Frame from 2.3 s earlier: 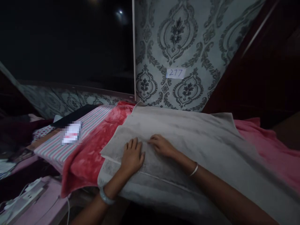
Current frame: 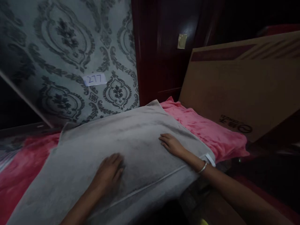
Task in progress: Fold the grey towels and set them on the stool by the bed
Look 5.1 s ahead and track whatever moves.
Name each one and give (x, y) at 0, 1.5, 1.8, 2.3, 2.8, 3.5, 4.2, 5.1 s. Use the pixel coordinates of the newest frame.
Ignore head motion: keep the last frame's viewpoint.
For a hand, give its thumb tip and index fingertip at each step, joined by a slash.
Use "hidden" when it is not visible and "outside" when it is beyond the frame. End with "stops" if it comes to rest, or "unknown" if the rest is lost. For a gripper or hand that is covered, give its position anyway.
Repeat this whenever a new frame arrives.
grey towel with embroidered motif: (124, 161) (139, 136) (138, 139) (127, 152) (130, 160) (130, 160) (130, 160) (135, 161)
left hand: (119, 168)/(122, 160) (170, 115)/(167, 115) (168, 115)/(166, 116) (161, 117)/(158, 119) (156, 137)/(157, 129) (111, 204)/(113, 182) (85, 220)/(96, 209) outside
right hand: (162, 143)/(157, 139) (181, 146)/(177, 138) (182, 149)/(183, 137) (184, 149)/(183, 138) (181, 146)/(179, 137) (178, 150)/(175, 142) (147, 188)/(141, 181) (140, 195)/(135, 188)

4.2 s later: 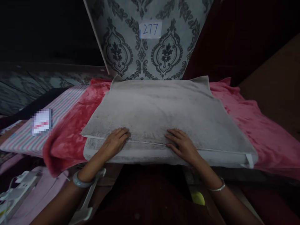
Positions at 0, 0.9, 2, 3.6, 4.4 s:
grey towel with embroidered motif: (157, 120) (160, 122) (158, 122) (158, 122) (164, 123)
left hand: (124, 138)/(130, 136) (99, 136)/(103, 136) (134, 110)/(135, 102) unknown
right hand: (168, 143)/(164, 136) (162, 144)/(159, 138) (150, 113)/(149, 104) (212, 102)/(214, 100) unknown

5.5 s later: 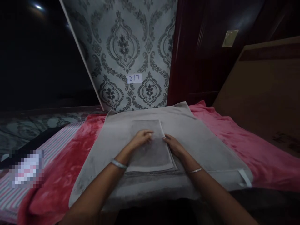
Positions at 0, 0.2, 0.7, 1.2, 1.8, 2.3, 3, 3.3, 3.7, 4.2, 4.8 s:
grey towel with embroidered motif: (148, 149) (147, 146) (153, 146) (154, 145) (154, 147) (154, 146) (152, 148) (153, 149) (152, 148) (125, 143) (118, 151)
left hand: (152, 136)/(153, 133) (132, 131)/(133, 128) (133, 136)/(134, 133) (136, 139)/(135, 132) (137, 140)/(136, 131) (137, 140)/(134, 130) (136, 143)/(137, 130) (137, 144)/(141, 131) (139, 148)/(139, 132) (110, 144)/(115, 130) (121, 155)/(124, 145)
right hand: (161, 138)/(158, 138) (160, 137)/(157, 133) (169, 138)/(166, 134) (170, 141)/(169, 133) (171, 147)/(171, 134) (169, 132)/(168, 126) (151, 128)/(147, 122) (151, 127)/(146, 121) (150, 123)/(150, 122) (131, 111)/(130, 107) (143, 149)/(139, 141)

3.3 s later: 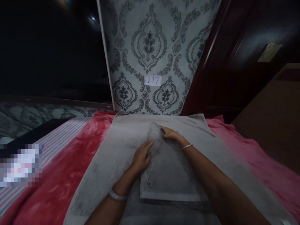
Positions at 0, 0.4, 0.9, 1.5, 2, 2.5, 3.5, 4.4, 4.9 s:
grey towel with embroidered motif: (167, 164) (167, 164) (143, 152) (130, 158) (113, 152) stops
plain folded grey towel: hidden hidden hidden (184, 162) (184, 162) (189, 165) (183, 161) (158, 162) (148, 160)
left hand: (149, 155)/(155, 140) (152, 161)/(152, 141) (124, 155)/(130, 138) (131, 167)/(134, 154) (156, 184)/(157, 167) (156, 184)/(159, 167) (140, 158)/(142, 152) (144, 139)/(143, 131) (131, 143)/(133, 138)
right hand: (164, 137)/(158, 128) (164, 132)/(163, 130) (147, 116)/(146, 111) (155, 163)/(150, 151) (199, 170)/(199, 160) (211, 165)/(208, 157) (175, 154)/(173, 142) (147, 183)/(135, 172) (130, 196)/(126, 181)

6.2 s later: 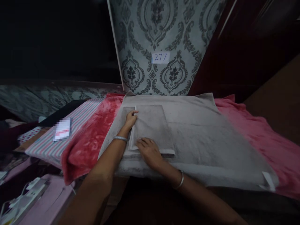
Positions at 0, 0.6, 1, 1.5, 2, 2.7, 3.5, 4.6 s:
left hand: (137, 117)/(138, 112) (150, 123)/(149, 117) (155, 118)/(155, 112) (151, 114)/(149, 108) (151, 114)/(149, 108) (150, 138)/(147, 126) (144, 158)/(144, 140) (142, 123)/(144, 121)
right hand: (140, 148)/(134, 145) (143, 147)/(141, 135) (143, 146)/(141, 134) (143, 147)/(141, 135) (144, 151)/(141, 138) (149, 126)/(147, 119) (134, 117)/(134, 112) (144, 158)/(139, 146)

